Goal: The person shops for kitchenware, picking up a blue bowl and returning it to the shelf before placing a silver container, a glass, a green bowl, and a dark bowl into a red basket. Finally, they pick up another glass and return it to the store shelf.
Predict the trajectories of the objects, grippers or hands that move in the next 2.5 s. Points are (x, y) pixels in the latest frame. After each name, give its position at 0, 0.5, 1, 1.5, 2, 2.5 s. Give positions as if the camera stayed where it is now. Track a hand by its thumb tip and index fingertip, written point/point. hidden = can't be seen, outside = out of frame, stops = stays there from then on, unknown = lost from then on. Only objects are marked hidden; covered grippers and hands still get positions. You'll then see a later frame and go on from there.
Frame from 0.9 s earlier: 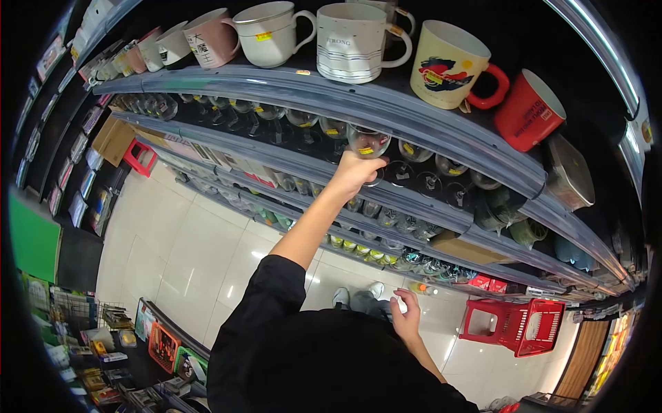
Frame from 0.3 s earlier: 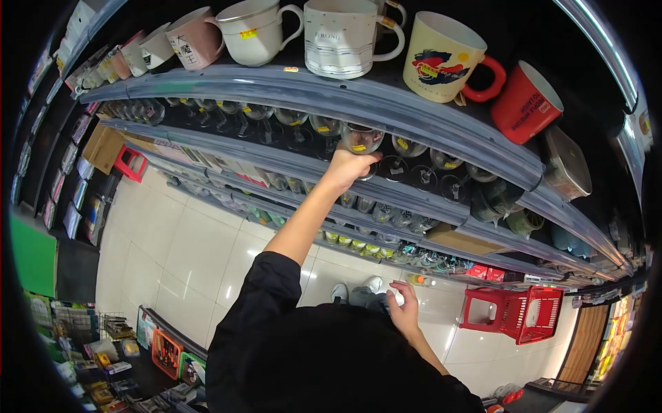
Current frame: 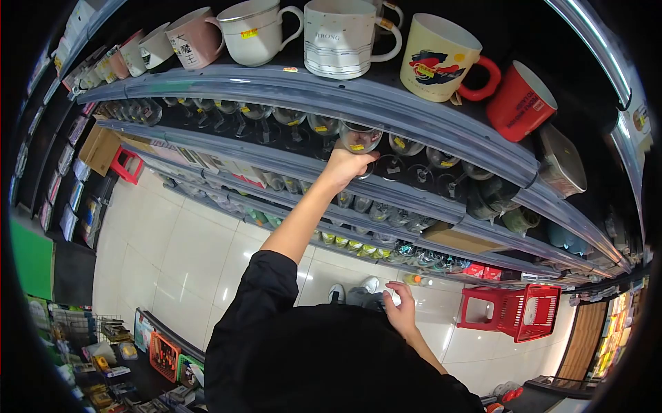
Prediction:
left hand: (378, 156)/(371, 142) (385, 155)/(382, 141) (383, 154)/(382, 141) (383, 154)/(381, 140) (375, 153)/(374, 137) (366, 174)/(355, 155)
right hand: (387, 294)/(389, 287) (385, 292)/(387, 287) (387, 290)/(389, 285) (394, 292)/(395, 287) (401, 295)/(401, 291) (392, 294)/(392, 289)

